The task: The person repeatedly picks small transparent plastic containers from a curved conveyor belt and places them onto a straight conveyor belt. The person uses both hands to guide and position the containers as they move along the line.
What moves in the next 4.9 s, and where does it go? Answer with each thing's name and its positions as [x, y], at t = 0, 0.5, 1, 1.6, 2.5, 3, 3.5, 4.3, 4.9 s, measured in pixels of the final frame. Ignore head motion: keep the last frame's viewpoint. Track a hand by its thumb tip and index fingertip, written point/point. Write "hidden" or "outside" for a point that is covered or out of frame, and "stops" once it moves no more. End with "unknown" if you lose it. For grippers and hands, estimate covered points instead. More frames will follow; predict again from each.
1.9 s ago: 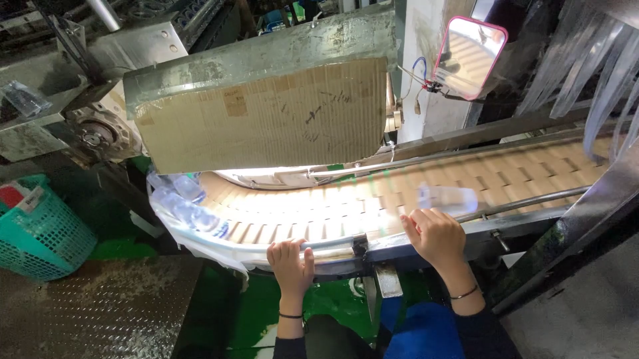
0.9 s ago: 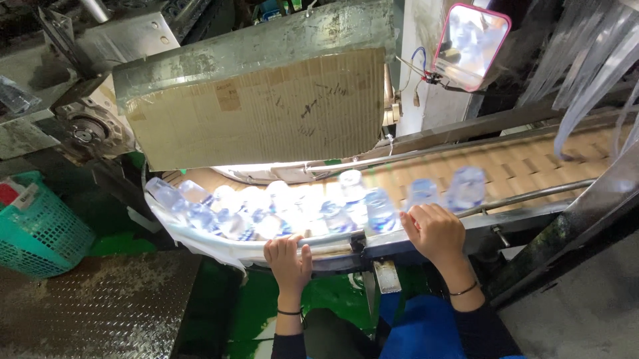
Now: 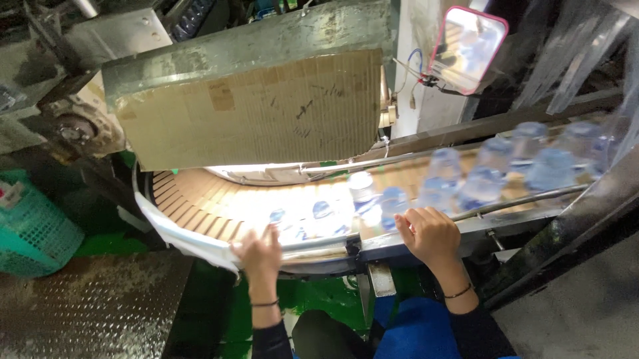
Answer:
left hand: [276, 226]/[271, 233] [269, 222]/[262, 218] [170, 204]/[157, 209] [191, 207]/[181, 209] [195, 205]/[195, 205] stops

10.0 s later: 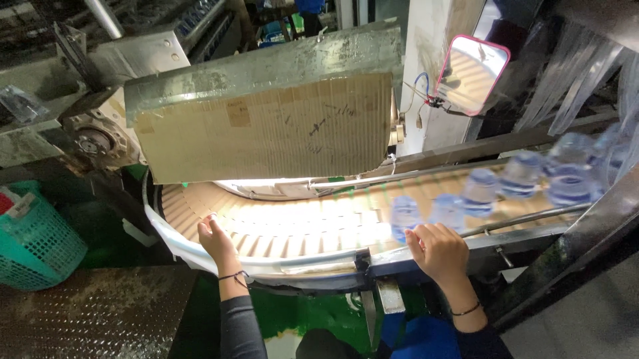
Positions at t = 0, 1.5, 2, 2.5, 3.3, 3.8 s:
left hand: [212, 217]/[214, 219] [214, 216]/[203, 217] [207, 220]/[198, 222] [209, 216]/[202, 218] [224, 215]/[223, 217] [211, 210]/[203, 211]
right hand: [408, 233]/[422, 247] [407, 235]/[420, 247] [409, 235]/[423, 247] [410, 234]/[423, 248] [447, 200]/[456, 196] [473, 179]/[477, 172]

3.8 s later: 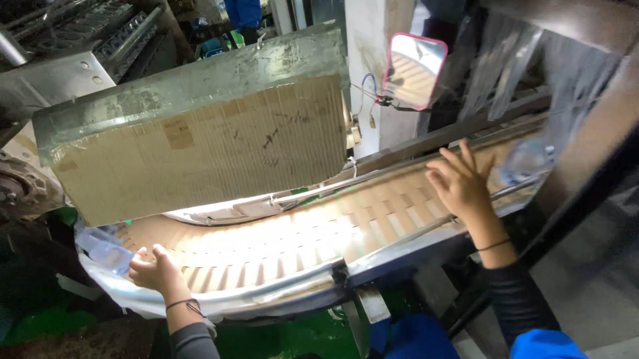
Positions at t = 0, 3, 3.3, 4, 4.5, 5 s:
right hand: [425, 173]/[427, 166] [426, 169]/[430, 163] [424, 177]/[427, 172] [410, 184]/[417, 181] [404, 212]/[402, 185] [403, 206]/[410, 177]

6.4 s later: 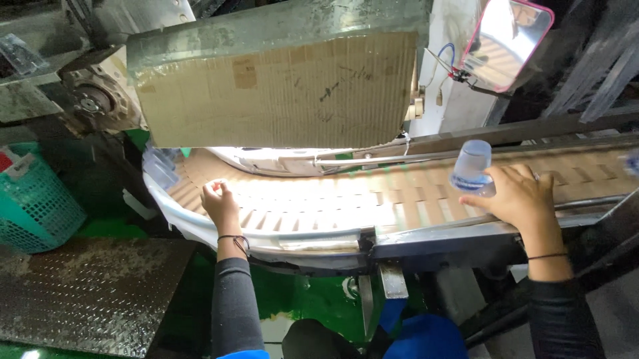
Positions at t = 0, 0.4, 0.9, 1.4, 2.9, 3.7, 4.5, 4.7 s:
clear plastic water cup with blue lid: hidden hidden hidden [487, 194] [379, 334] [434, 288] [441, 284] [444, 282]
clear plastic water cup with blue lid: [472, 168] [555, 151] hidden hidden hidden hidden hidden hidden
clear plastic water cup with blue lid: hidden [484, 178] [531, 168] hidden hidden hidden hidden hidden
left hand: [221, 184]/[219, 184] [216, 185]/[212, 185] [210, 185]/[203, 188] [210, 186]/[206, 188] [368, 333]/[385, 320] [341, 289]/[331, 273] [320, 242]/[310, 230] [320, 242]/[311, 231]
right hand: [460, 201]/[483, 175] [471, 193]/[481, 161] [487, 177]/[498, 156] [476, 185]/[477, 166] [377, 354]/[378, 323] [454, 282]/[409, 275] [460, 281]/[416, 273] [461, 279]/[417, 272]

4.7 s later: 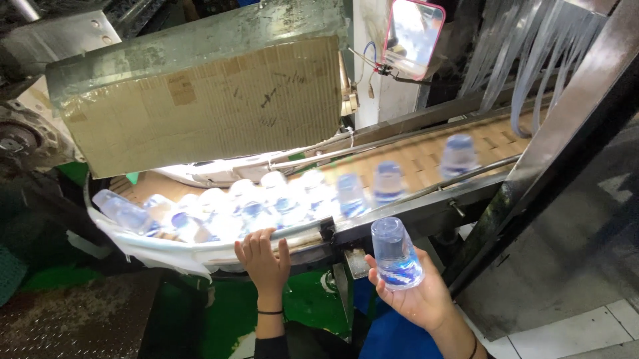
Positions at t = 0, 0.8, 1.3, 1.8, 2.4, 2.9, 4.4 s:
clear plastic water cup with blue lid: [396, 253] [352, 181] [369, 186] hidden hidden hidden hidden
left hand: [282, 240]/[272, 232] [285, 243]/[272, 230] [287, 243]/[272, 232] [280, 246]/[273, 233] [154, 216]/[142, 225] [157, 205]/[146, 206] [175, 204]/[174, 205]
right hand: [409, 247]/[373, 250] [349, 203]/[360, 154] [357, 206]/[355, 177] [420, 159]/[430, 141] [411, 159]/[414, 148] [408, 159]/[412, 147] [418, 141]/[432, 136]

